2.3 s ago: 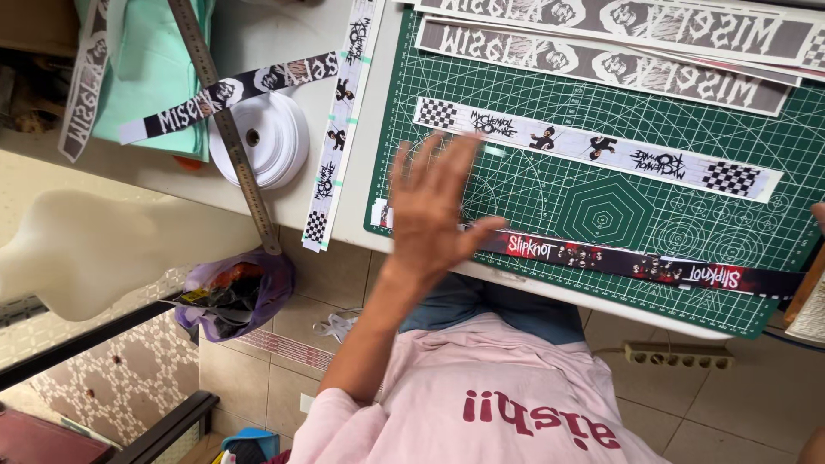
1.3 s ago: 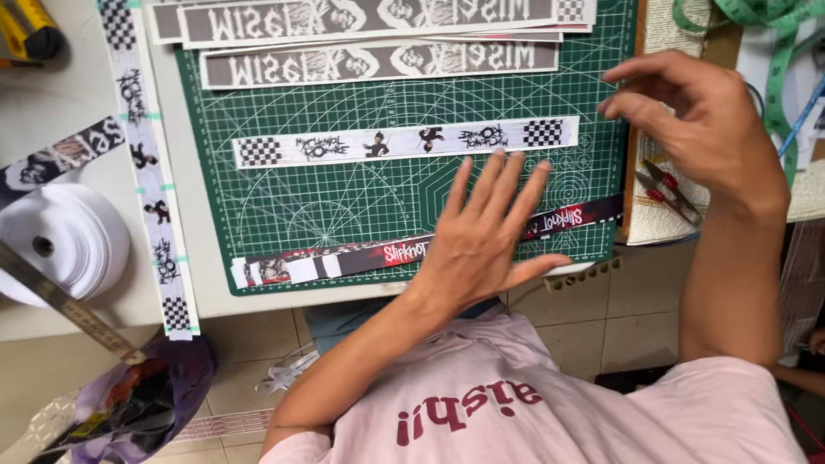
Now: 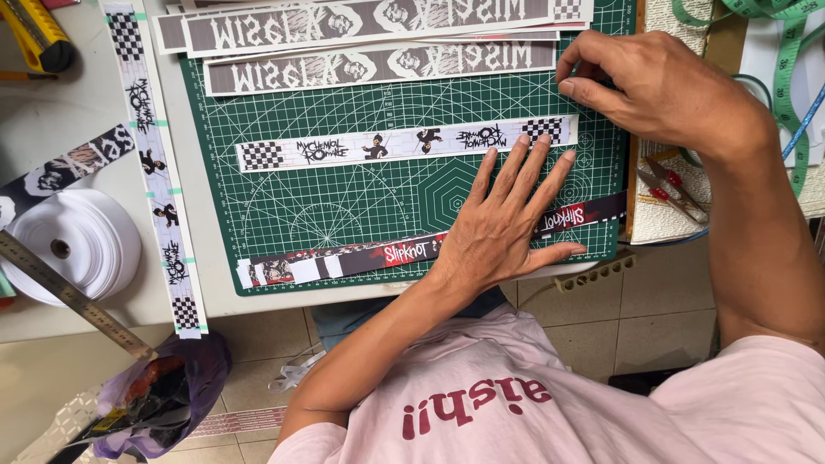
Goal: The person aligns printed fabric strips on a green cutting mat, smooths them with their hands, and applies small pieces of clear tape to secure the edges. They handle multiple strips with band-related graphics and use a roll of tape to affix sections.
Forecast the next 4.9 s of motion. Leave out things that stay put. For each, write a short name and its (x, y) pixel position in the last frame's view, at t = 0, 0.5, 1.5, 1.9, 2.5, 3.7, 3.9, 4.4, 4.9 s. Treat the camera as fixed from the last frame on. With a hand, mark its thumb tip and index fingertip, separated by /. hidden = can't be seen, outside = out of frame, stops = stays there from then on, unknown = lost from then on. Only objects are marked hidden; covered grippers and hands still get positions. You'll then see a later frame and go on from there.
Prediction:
small piece of clear greenish tape: (561, 81) (558, 84) (560, 84) (580, 72) hidden (547, 108) (545, 107) (552, 119) (551, 122)
left hand: (584, 254)/(566, 155) (583, 256)/(565, 156) (584, 251)/(567, 155) (589, 251)/(572, 149) (598, 254)/(586, 150) (584, 258)/(569, 159) stops
right hand: (567, 89)/(571, 65) (564, 92)/(571, 73) (570, 96)/(580, 72) (586, 82)/(598, 73) (577, 85)/(586, 68) (555, 110)/(552, 90) (555, 113)/(550, 90) (562, 122)/(553, 89) (556, 121)/(549, 87)

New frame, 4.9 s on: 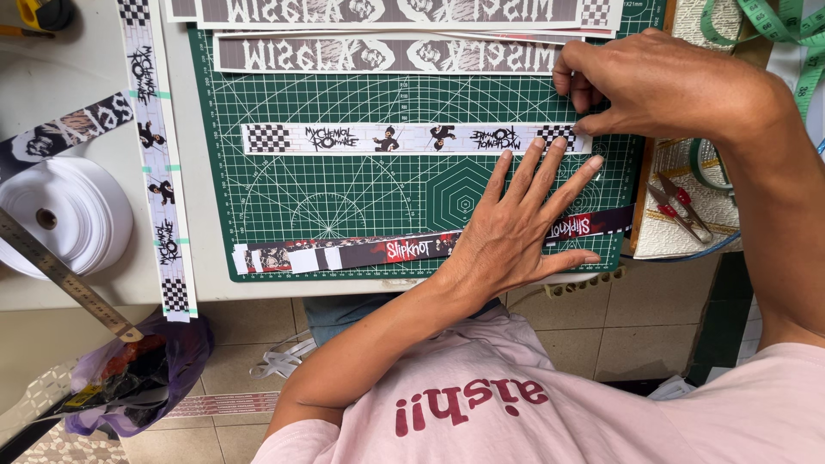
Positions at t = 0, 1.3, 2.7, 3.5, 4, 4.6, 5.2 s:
small piece of clear greenish tape: (575, 122) (579, 133) (582, 131) (590, 132) stops
left hand: (600, 264)/(597, 163) (603, 269)/(599, 159) (607, 267)/(569, 170) (604, 270)/(565, 175) (600, 270)/(565, 179) stops
right hand: (581, 123)/(578, 87) (581, 137)/(592, 95) (609, 166)/(584, 134) (612, 186)/(594, 147) (610, 174)/(600, 145) (609, 174)/(598, 143) (606, 163)/(599, 145)

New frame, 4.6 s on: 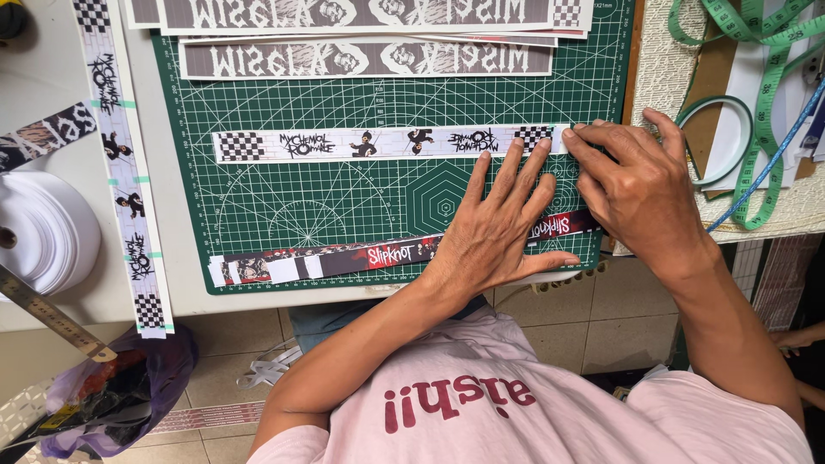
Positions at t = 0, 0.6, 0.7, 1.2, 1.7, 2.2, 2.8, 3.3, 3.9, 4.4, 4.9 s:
right hand: (582, 171)/(569, 142) (578, 161)/(570, 144) (575, 144)/(579, 142) (569, 134)/(581, 136) (565, 140)/(580, 127) (563, 163)/(579, 127) (566, 148)/(584, 128) (563, 150)/(581, 127) (566, 152)/(575, 137) (554, 149)/(574, 140) (559, 144)/(571, 139)

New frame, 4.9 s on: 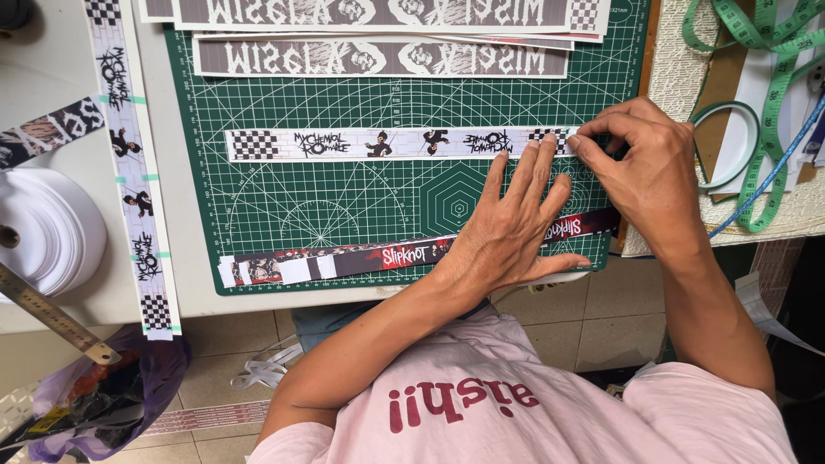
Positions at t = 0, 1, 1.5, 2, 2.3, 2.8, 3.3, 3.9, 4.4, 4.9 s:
right hand: (572, 141)/(584, 136) (573, 136)/(587, 130) (574, 138)/(586, 132) (574, 138)/(588, 132) (573, 139)/(584, 132) (575, 139)/(581, 140) (573, 123)/(578, 113) (567, 132)/(578, 119) stops

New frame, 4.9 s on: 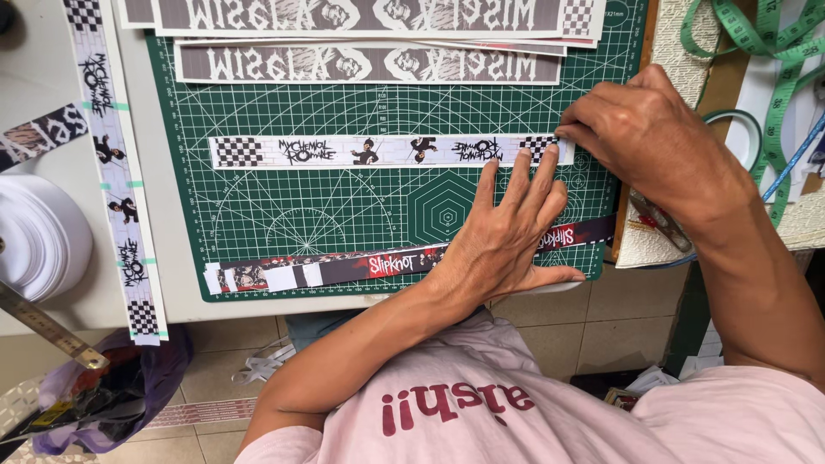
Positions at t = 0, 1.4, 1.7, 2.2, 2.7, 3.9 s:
left hand: (585, 275)/(547, 186) (587, 277)/(549, 181) (590, 274)/(549, 174) (488, 249)/(443, 158) (282, 255)/(221, 168) (265, 251)/(234, 163)
right hand: (564, 138)/(570, 128) (579, 175)/(567, 148) (576, 183)/(568, 154) (619, 146)/(615, 129) (634, 156)/(614, 134) unknown

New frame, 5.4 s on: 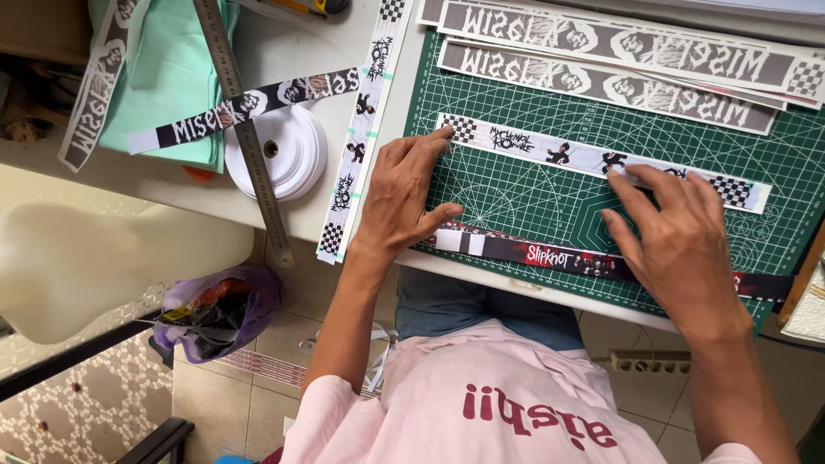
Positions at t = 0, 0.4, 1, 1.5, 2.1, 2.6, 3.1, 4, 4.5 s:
small piece of clear greenish tape: hidden hidden hidden (544, 186) (581, 204) (580, 173) (460, 78) (434, 90) (433, 94)
left hand: (468, 211)/(443, 142) (470, 209)/(445, 146) (472, 207)/(448, 148) (505, 255)/(540, 178) (568, 295)/(563, 187) (515, 241)/(489, 144) (480, 216)/(457, 143) (489, 233)/(467, 144) (490, 234)/(467, 145)
right hand: (605, 215)/(613, 178) (605, 214)/(611, 178) (595, 211)/(601, 175) (604, 211)/(615, 179) (587, 213)/(613, 199) (578, 176)/(609, 163) (462, 85)/(466, 69) (433, 93)/(443, 81) (433, 99)/(443, 83)

